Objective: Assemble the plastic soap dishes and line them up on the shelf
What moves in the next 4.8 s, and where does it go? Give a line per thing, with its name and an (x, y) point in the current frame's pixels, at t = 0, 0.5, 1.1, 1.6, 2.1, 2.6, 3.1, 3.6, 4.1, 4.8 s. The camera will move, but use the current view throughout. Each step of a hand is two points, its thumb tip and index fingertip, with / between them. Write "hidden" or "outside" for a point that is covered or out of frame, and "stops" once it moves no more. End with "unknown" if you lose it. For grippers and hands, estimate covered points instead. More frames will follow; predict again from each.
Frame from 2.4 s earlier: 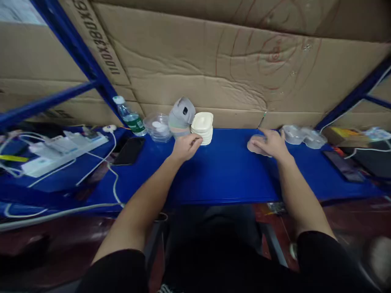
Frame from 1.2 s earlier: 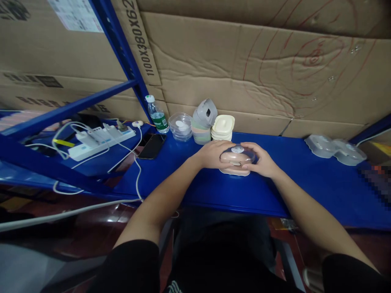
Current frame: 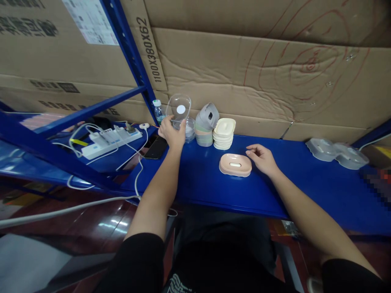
pink soap dish insert: (235, 164) (235, 165) (238, 162) (239, 153) (238, 150) (222, 129) (173, 110) (180, 115) (185, 119) (186, 109)
clear soap dish lid: (178, 111) (186, 125) stops
cream soap dish base: (235, 173) (234, 174) (236, 165) (239, 162) (240, 162) (243, 154) (239, 121) (225, 124) stops
left hand: (183, 122)/(174, 116) (181, 119)/(173, 114) (236, 175)/(243, 150) (235, 166)/(242, 148) (234, 161)/(238, 144) (220, 151)/(213, 122) (185, 117)/(164, 106) (191, 122)/(167, 107) (193, 120)/(174, 108) (193, 120)/(182, 116)
right hand: (246, 152)/(246, 150) (236, 171)/(235, 155) (237, 176)/(235, 151) (244, 165)/(244, 141) (243, 166)/(247, 139) (244, 166)/(251, 140) (231, 131)/(247, 117) (216, 137)/(230, 117) (226, 141)/(239, 120) (236, 142)/(246, 122)

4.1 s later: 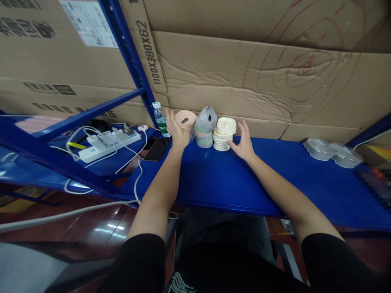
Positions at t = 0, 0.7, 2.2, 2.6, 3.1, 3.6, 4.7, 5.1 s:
pink soap dish insert: (185, 120) (186, 111) (210, 153) (201, 152) stops
clear soap dish lid: (320, 147) (320, 147) (275, 146) (263, 151) (248, 156) (254, 154) (190, 124) (192, 125)
grey soap dish insert: (320, 151) (320, 151) (274, 150) (262, 154) (242, 168) stops
clear soap dish lid: (346, 155) (346, 155) (346, 155) (346, 155) (346, 155) (346, 155) (318, 151) (270, 145)
grey soap dish insert: (346, 158) (346, 158) (346, 158) (346, 158) (346, 158) (346, 158) (318, 153) (270, 148)
left hand: (192, 122)/(173, 110) (192, 122)/(181, 118) (213, 156)/(212, 148) (227, 164)/(226, 157) (234, 166)/(236, 150) (236, 168)/(234, 161) (184, 127)/(173, 117) (207, 138)/(206, 134)
right hand: (226, 142)/(237, 122) (235, 143)/(245, 123) (269, 155)/(275, 142) (262, 161)/(260, 147) (249, 172)/(242, 153) (277, 143)/(255, 145) (310, 152)/(322, 148) (270, 153)/(273, 142)

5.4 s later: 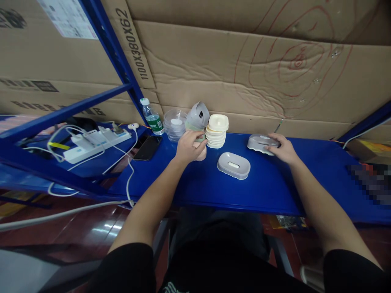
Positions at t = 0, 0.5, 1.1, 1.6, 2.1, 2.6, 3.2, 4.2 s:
clear soap dish lid: (262, 142) (254, 146) (264, 138) (235, 149) (168, 106) (175, 120) stops
grey soap dish insert: (262, 145) (254, 150) (255, 152) (255, 152) (255, 152) (254, 152) (252, 150) (208, 144)
cream soap dish base: (261, 151) (256, 160) (257, 162) (257, 162) (257, 162) (257, 162) (257, 162) (250, 155)
left hand: (206, 140)/(205, 135) (210, 145)/(209, 137) (213, 146)/(211, 139) (230, 169)/(233, 156) (176, 124)/(162, 115) (181, 127)/(165, 112) (190, 132)/(190, 130) (193, 135)/(195, 132)
right hand: (265, 147)/(267, 136) (257, 155)/(258, 144) (261, 151)/(265, 133) (248, 137)/(243, 144) (268, 134)/(268, 131) (258, 141)/(260, 135) (251, 158)/(254, 142) (241, 158)/(242, 141)

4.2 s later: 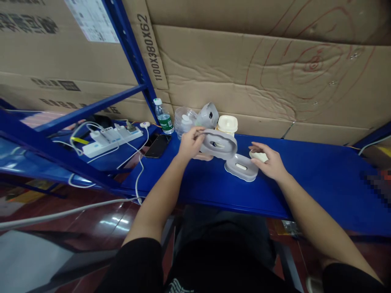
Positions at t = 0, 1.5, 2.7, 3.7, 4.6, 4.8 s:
grey soap dish insert: (241, 168) (241, 159) (244, 155) (201, 144) stops
cream soap dish base: (240, 177) (240, 167) (237, 168) (235, 165) (259, 152) (259, 152)
grey soap dish insert: (218, 144) (201, 152) stops
cream soap dish base: (259, 156) (269, 155) (269, 155) (269, 155) (257, 157) (257, 156)
left hand: (203, 134)/(204, 131) (192, 128)/(187, 137) (229, 154)/(236, 149) (188, 125)/(189, 135) stops
right hand: (250, 160)/(251, 142) (244, 170)/(239, 157) (260, 157)/(249, 157) (241, 179)/(237, 156) (262, 165)/(262, 151) (260, 165)/(260, 150)

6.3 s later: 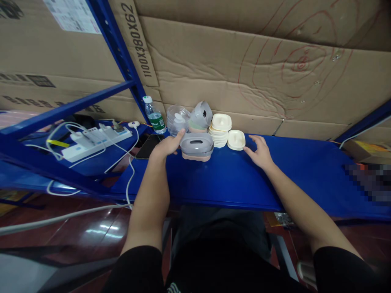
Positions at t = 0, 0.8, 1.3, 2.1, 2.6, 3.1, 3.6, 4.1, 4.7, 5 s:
pink soap dish insert: (197, 157) (230, 169) (237, 173) (255, 152) (259, 158) (259, 150) (252, 148) (252, 144) stops
grey soap dish insert: (197, 143) (227, 156) (231, 160) (268, 151) (260, 146) (264, 138) (255, 134) (255, 132) (257, 127) (257, 127)
grey soap dish insert: (197, 152) (231, 164) (240, 168) (274, 156) (264, 152) (264, 145) (256, 142) (255, 140) (258, 136) (258, 136)
left hand: (184, 130)/(183, 147) (211, 144)/(207, 161) unknown
right hand: (243, 147)/(247, 136) (234, 174)/(229, 148) (239, 180)/(233, 162) (272, 162)/(272, 158) (262, 159)/(262, 144) (261, 152)/(268, 139) (250, 150)/(261, 136) (250, 147)/(259, 135) (257, 141)/(257, 140) (257, 141)/(257, 140)

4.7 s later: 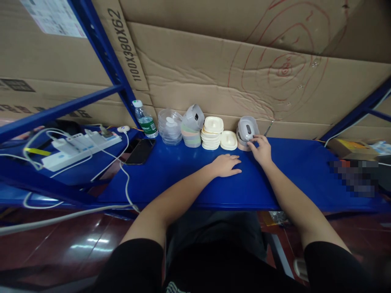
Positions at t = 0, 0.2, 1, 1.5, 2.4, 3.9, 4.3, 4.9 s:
cream soap dish base: (213, 125) (213, 125) (213, 125) (213, 125) (219, 124) (233, 178) (230, 174) (230, 174)
grey soap dish insert: (248, 129) (248, 129) (228, 161) (220, 164) (198, 159) (229, 166) stops
left hand: (241, 171)/(241, 163) (240, 171)/(240, 163) (229, 171)/(233, 148) (227, 175)/(224, 155) (199, 170)/(197, 155) (230, 182)/(232, 156) (227, 177)/(232, 153) (229, 183)/(230, 155)
right hand: (249, 143)/(249, 141) (249, 143)/(249, 141) (235, 153)/(236, 162) (231, 154)/(234, 154) (231, 129)/(226, 124) (233, 178)/(228, 151) (234, 177)/(227, 150) (235, 180)/(227, 152)

